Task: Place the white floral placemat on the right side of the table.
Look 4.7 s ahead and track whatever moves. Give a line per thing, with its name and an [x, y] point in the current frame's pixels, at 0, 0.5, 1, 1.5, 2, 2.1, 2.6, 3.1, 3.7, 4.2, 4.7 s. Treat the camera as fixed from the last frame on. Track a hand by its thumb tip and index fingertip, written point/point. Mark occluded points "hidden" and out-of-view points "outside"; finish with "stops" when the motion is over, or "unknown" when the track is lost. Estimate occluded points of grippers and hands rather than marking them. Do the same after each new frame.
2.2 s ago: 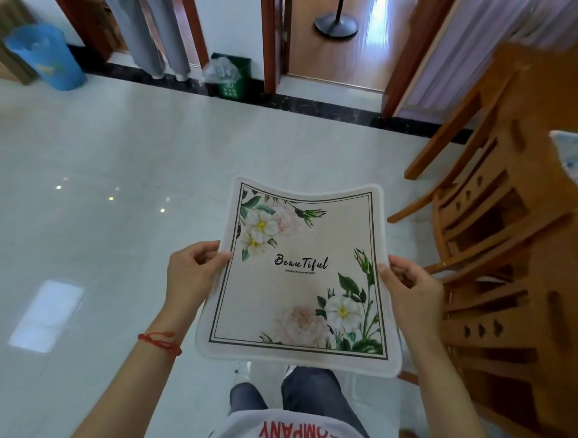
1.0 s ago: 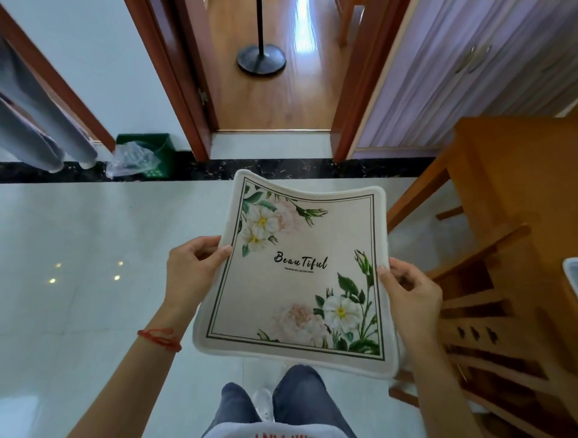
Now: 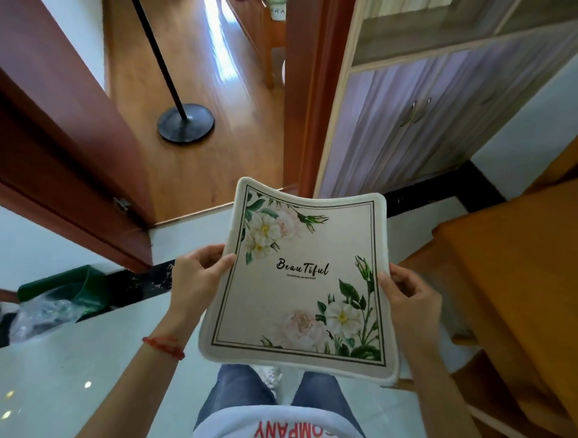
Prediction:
white floral placemat: [302, 278] [342, 194] [407, 145] [455, 110] [502, 95] [515, 88] [555, 70] outside outside outside outside
left hand: [237, 255]/[236, 246] [291, 169]/[292, 163] [364, 118]/[368, 115] [422, 87]/[425, 85] [466, 74]/[470, 72] [477, 68]/[485, 62] [523, 47]/[527, 45] outside outside outside outside
right hand: [380, 274]/[381, 265] [408, 204]/[408, 199] [467, 167]/[469, 160] [506, 141]/[515, 131] [556, 122]/[564, 114] [568, 117]/[576, 112] outside outside outside outside outside

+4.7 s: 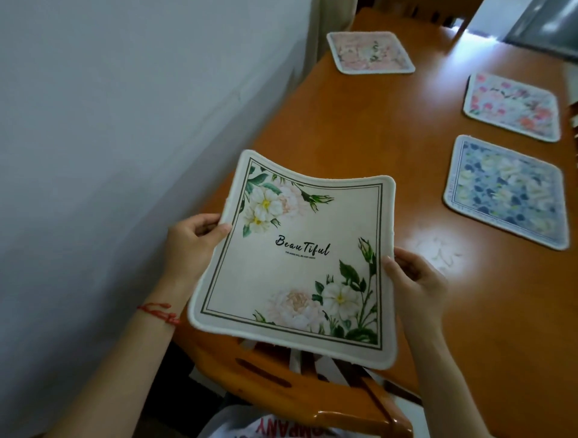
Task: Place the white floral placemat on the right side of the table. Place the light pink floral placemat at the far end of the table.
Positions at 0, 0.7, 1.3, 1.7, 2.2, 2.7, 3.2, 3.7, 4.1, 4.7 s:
white floral placemat: [302, 257] [311, 242] [318, 235] stops
left hand: [230, 224]/[228, 210] [262, 209]/[261, 204] [271, 208]/[269, 203] [274, 210]/[269, 204] [273, 212]/[267, 206] [273, 212]/[266, 205] [276, 214]/[277, 204] [319, 249]/[321, 232] [390, 293]/[380, 276] outside/[515, 435]
right hand: [383, 258]/[386, 248] [372, 257]/[376, 250] [376, 257]/[380, 252] [376, 262]/[382, 259] [377, 261]/[383, 259] [375, 261]/[383, 259] [379, 267]/[388, 265] [396, 291]/[420, 279] [442, 365]/[465, 366] outside

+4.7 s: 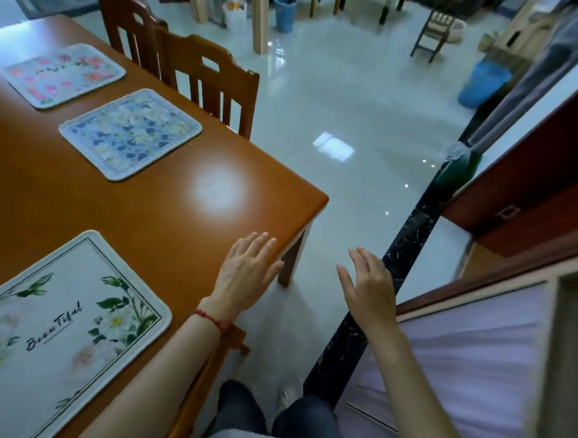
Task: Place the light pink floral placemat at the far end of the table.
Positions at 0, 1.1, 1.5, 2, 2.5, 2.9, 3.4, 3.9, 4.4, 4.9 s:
left hand: [283, 258]/[271, 239] [398, 205]/[379, 206] [408, 155]/[390, 162] [420, 119]/[400, 130] [396, 85]/[379, 100] [350, 58]/[337, 74] [305, 34]/[294, 53] [267, 14]/[258, 32] outside/[203, 10] outside
right hand: [340, 265]/[350, 256] [441, 232]/[445, 236] [449, 177]/[452, 183] [456, 133]/[456, 139] [432, 86]/[428, 101] [385, 55]/[383, 67] [328, 25]/[325, 36] [285, 3]/[282, 14] outside outside

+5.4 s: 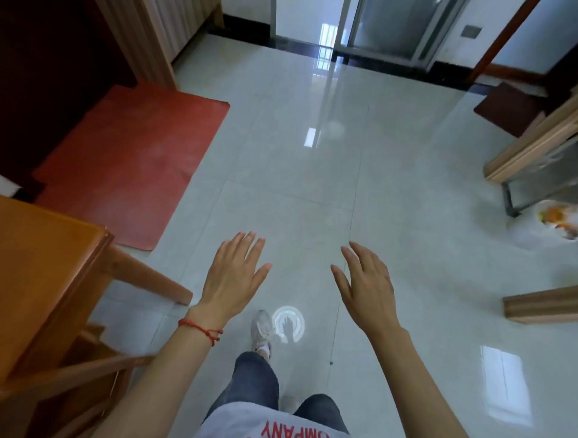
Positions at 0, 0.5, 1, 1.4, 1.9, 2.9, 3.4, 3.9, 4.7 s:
left hand: [269, 254]/[256, 249] [243, 148]/[234, 158] [227, 91]/[218, 110] [188, 87]/[180, 107] [103, 89]/[95, 110] outside outside outside outside
right hand: [336, 261]/[344, 252] [300, 147]/[309, 152] [268, 82]/[271, 83] [220, 64]/[222, 70] [135, 66]/[136, 68] outside outside outside outside

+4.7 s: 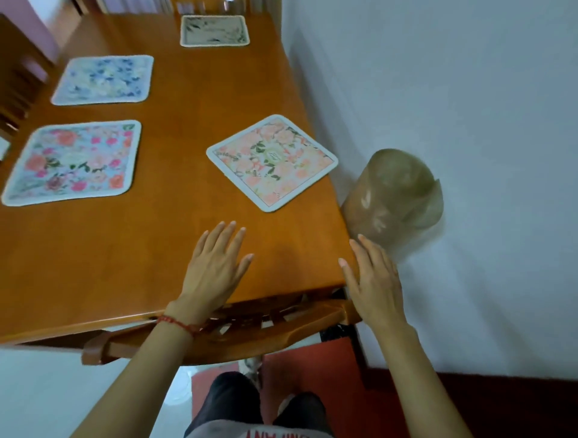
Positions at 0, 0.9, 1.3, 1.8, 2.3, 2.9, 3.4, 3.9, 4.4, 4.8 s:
light pink floral placemat: [273, 159] [273, 159] [273, 159] [272, 160] [273, 163] [265, 174] [254, 187] [225, 203] [222, 228] [229, 233]
left hand: [255, 250]/[239, 235] [228, 182]/[217, 185] [237, 180]/[223, 174] [238, 178]/[223, 179] [236, 179]/[228, 177] [220, 187]/[215, 182] [203, 194]/[199, 187] [164, 203]/[163, 198] [157, 231]/[156, 226] [160, 237]/[160, 232]
right hand: [342, 254]/[350, 242] [297, 172]/[306, 164] [296, 154]/[303, 146] [296, 138]/[300, 134] [297, 137]/[304, 136] [296, 150]/[302, 149] [294, 166]/[299, 165] [275, 188]/[281, 186] [270, 213]/[276, 210] [282, 219]/[287, 216]

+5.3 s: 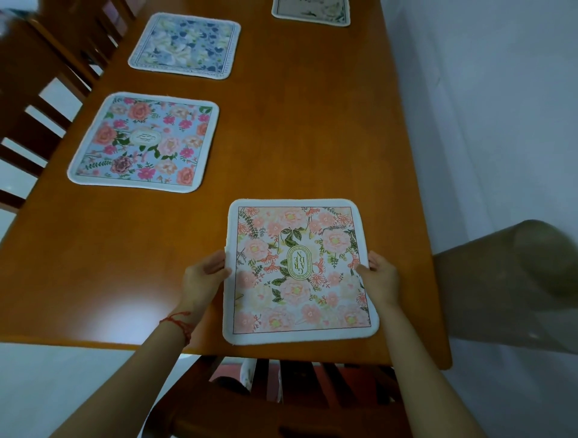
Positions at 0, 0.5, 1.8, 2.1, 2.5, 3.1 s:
light pink floral placemat: [299, 266] [299, 255] [297, 254] [299, 255] [308, 258] [310, 259]
left hand: [229, 270]/[222, 253] [231, 283]/[223, 264] [260, 213]/[258, 194] [247, 232]/[245, 211] [243, 273]/[241, 246] [258, 251]/[251, 226]
right hand: [358, 266]/[359, 256] [349, 234]/[354, 228] [362, 292]/[370, 279] [366, 272]/[373, 259] [368, 249]/[374, 233] [370, 266]/[380, 252]

